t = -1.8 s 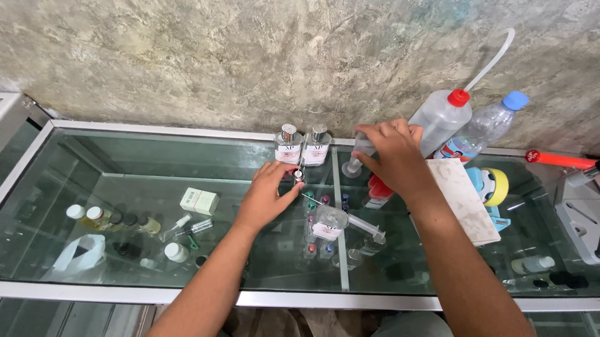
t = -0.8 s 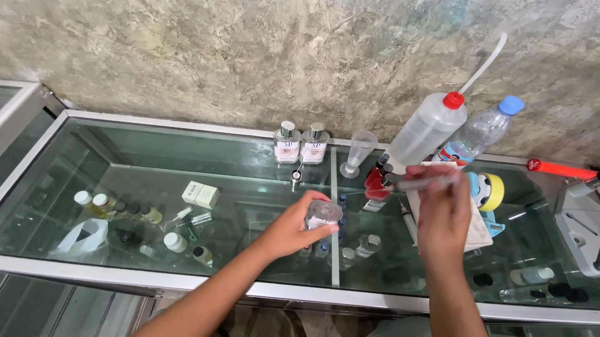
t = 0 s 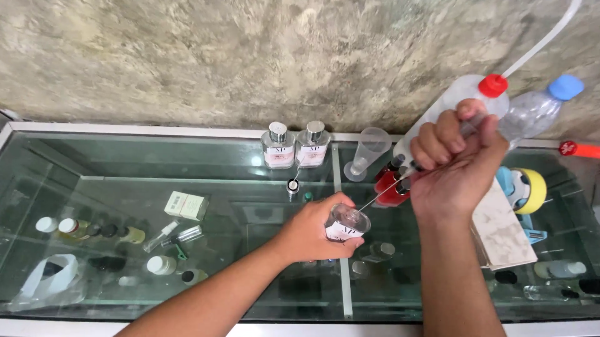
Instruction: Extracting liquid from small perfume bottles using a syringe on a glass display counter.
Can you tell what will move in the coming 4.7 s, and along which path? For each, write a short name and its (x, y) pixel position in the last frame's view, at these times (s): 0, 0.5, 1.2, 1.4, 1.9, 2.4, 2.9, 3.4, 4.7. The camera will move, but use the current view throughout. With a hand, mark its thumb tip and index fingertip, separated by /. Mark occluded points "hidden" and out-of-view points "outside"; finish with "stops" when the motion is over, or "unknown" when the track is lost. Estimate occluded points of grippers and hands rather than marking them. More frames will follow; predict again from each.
clear plastic syringe with needle: (441, 146) (370, 171) (371, 164) (371, 166) (376, 162) (378, 163) (382, 165) (450, 142) (530, 178)
right hand: (492, 116)/(466, 117) (392, 136)/(365, 151) (390, 136)/(363, 122) (393, 134)/(373, 135) (400, 132)/(367, 118) (401, 135)/(380, 131) (413, 134)/(390, 135) (523, 107)/(482, 99) (592, 183)/(571, 184)

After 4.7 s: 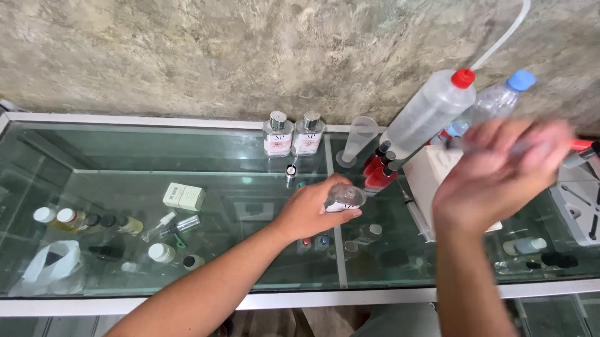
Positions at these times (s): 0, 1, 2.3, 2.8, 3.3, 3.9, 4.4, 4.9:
clear plastic syringe with needle: (492, 147) (383, 214) (382, 215) (382, 215) (382, 215) (382, 215) (382, 215) hidden
glass perfume bottle with white label: (344, 198) (344, 208) (335, 206) (335, 206) (350, 212) stops
silver spray pump with dip tube: (291, 172) (291, 172) (306, 182) (313, 176) (350, 199) (356, 192) (348, 187) (345, 197)
left hand: (357, 213)/(348, 189) (280, 167)/(279, 171) (306, 194)/(308, 180) (316, 189)/(316, 174) (357, 210)/(376, 186) (341, 190)/(371, 190) (355, 191)/(354, 187) (360, 204)/(360, 187)
right hand: (534, 145)/(521, 148) (388, 236)/(390, 214) (324, 220)/(328, 191) (324, 221)/(327, 194) (333, 219)/(334, 189) (334, 215)/(337, 199) (332, 215)/(335, 196) (326, 225)/(334, 213)

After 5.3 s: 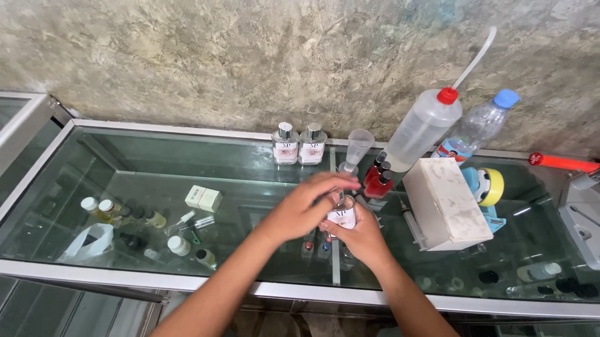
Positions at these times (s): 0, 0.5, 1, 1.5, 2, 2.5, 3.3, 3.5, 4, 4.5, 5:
clear plastic syringe with needle: hidden hidden hidden hidden (368, 222) (366, 221) (360, 221) (360, 221) (358, 216) (354, 212) (353, 212)
glass perfume bottle with white label: (341, 213) (338, 212) (338, 209) (337, 199) (334, 128) (345, 122) (339, 151) stops
silver spray pump with dip tube: (339, 198) (333, 191) (335, 188) (335, 177) (335, 104) (348, 101) (350, 136) stops
left hand: (335, 192)/(357, 180) (362, 161)/(374, 131) (360, 155)/(369, 116) (335, 200)/(338, 181) (338, 130)/(333, 107) (350, 123)/(349, 104) (345, 155)/(352, 136) (346, 154)/(350, 134) (339, 181)/(330, 190) (340, 199)/(317, 207) (337, 197)/(311, 207)
right hand: (322, 224)/(329, 209) (323, 218)/(328, 209) (323, 217)/(329, 208) (325, 219)/(339, 196) (368, 238)/(364, 223) (366, 242)/(360, 225) (364, 246)/(356, 234) (363, 247)/(357, 234) (365, 244)/(358, 233) stops

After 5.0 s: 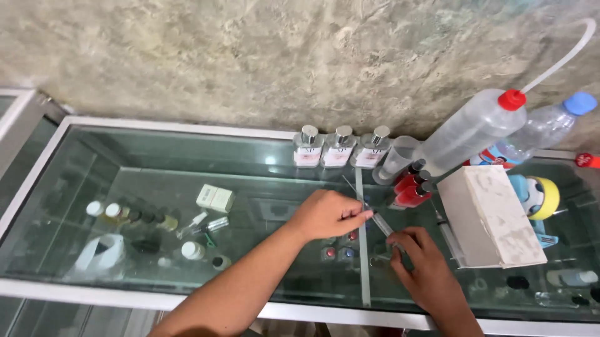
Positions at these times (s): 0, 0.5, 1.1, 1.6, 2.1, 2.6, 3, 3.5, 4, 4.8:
clear plastic syringe with needle: (384, 227) (387, 229) (386, 227) (386, 227) (386, 228) (389, 231) (396, 232) (385, 256) (378, 263) (390, 259)
left hand: (369, 213)/(339, 223) (361, 203)/(340, 214) (305, 164)/(294, 148) (314, 167)/(297, 155) (304, 162)/(294, 142) (304, 170)/(289, 140) (281, 168)/(269, 147) (375, 231)/(392, 237) (378, 214)/(394, 245) (388, 228)/(401, 249)
right hand: (395, 255)/(388, 243) (397, 254)/(389, 241) (395, 254)/(389, 240) (394, 252)/(388, 239) (394, 252)/(388, 240) (396, 254)/(389, 241) (399, 252)/(410, 237) (392, 286)/(399, 278) (376, 312)/(387, 309) (384, 296)/(392, 286)

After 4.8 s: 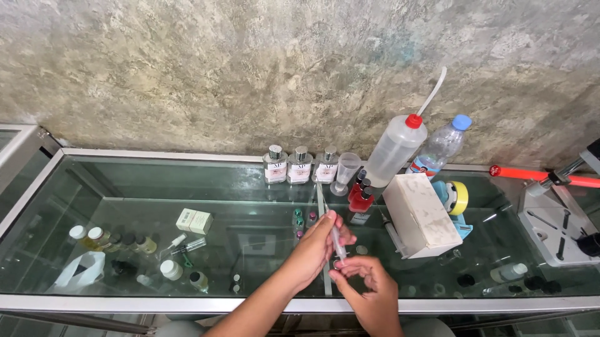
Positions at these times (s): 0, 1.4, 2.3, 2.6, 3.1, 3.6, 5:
clear plastic syringe with needle: (337, 240) (370, 126) (368, 127) (368, 127) (368, 126) (425, 186) (359, 233)
glass perfume bottle with white label: (276, 169) (276, 169) (276, 169) (276, 169) (276, 169) (276, 169) (323, 229)
silver spray pump with dip tube: (275, 152) (275, 152) (275, 152) (275, 152) (275, 152) (275, 152) (326, 213)
left hand: (332, 213)/(343, 229) (329, 195)/(333, 188) (329, 195)/(333, 189) (329, 195)/(333, 188) (329, 195)/(332, 189) (324, 195)/(325, 202) (325, 214)/(335, 202)
right hand: (335, 272)/(341, 264) (378, 111)/(366, 105) (374, 113)/(356, 119) (375, 112)/(356, 119) (377, 111)/(357, 117) (454, 184)/(440, 170) (311, 236)/(314, 211)

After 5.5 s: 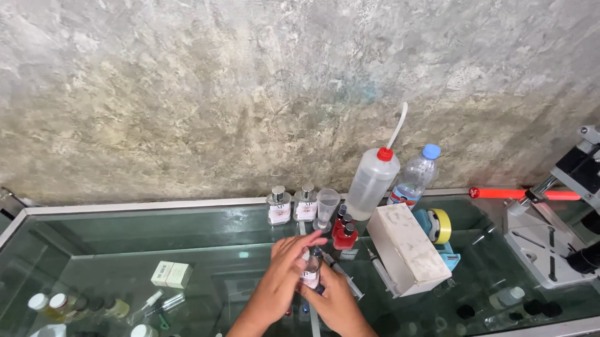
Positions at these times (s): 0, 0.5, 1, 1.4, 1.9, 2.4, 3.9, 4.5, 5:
clear plastic syringe with needle: (345, 280) (345, 280) (345, 280) (344, 279) (369, 261) (394, 213) (378, 265) (342, 274) (338, 277)
silver spray pump with dip tube: (315, 255) (295, 255) (235, 231) (243, 221) (260, 236) (264, 238) stops
left hand: (308, 258)/(323, 234) (311, 253)/(293, 254) (218, 214)/(246, 227) (238, 227)/(250, 219) (262, 245)/(256, 234) (255, 252)/(252, 247) (257, 239)/(257, 254) (269, 249)/(264, 238) (267, 251)/(276, 235)
right hand: (299, 283)/(299, 259) (292, 284)/(300, 257) (293, 286)/(302, 265) (339, 291)/(342, 273) (386, 257)/(381, 252) (425, 202)/(385, 207) (391, 264)/(384, 259) (346, 291)/(343, 274) (296, 291)/(298, 268)

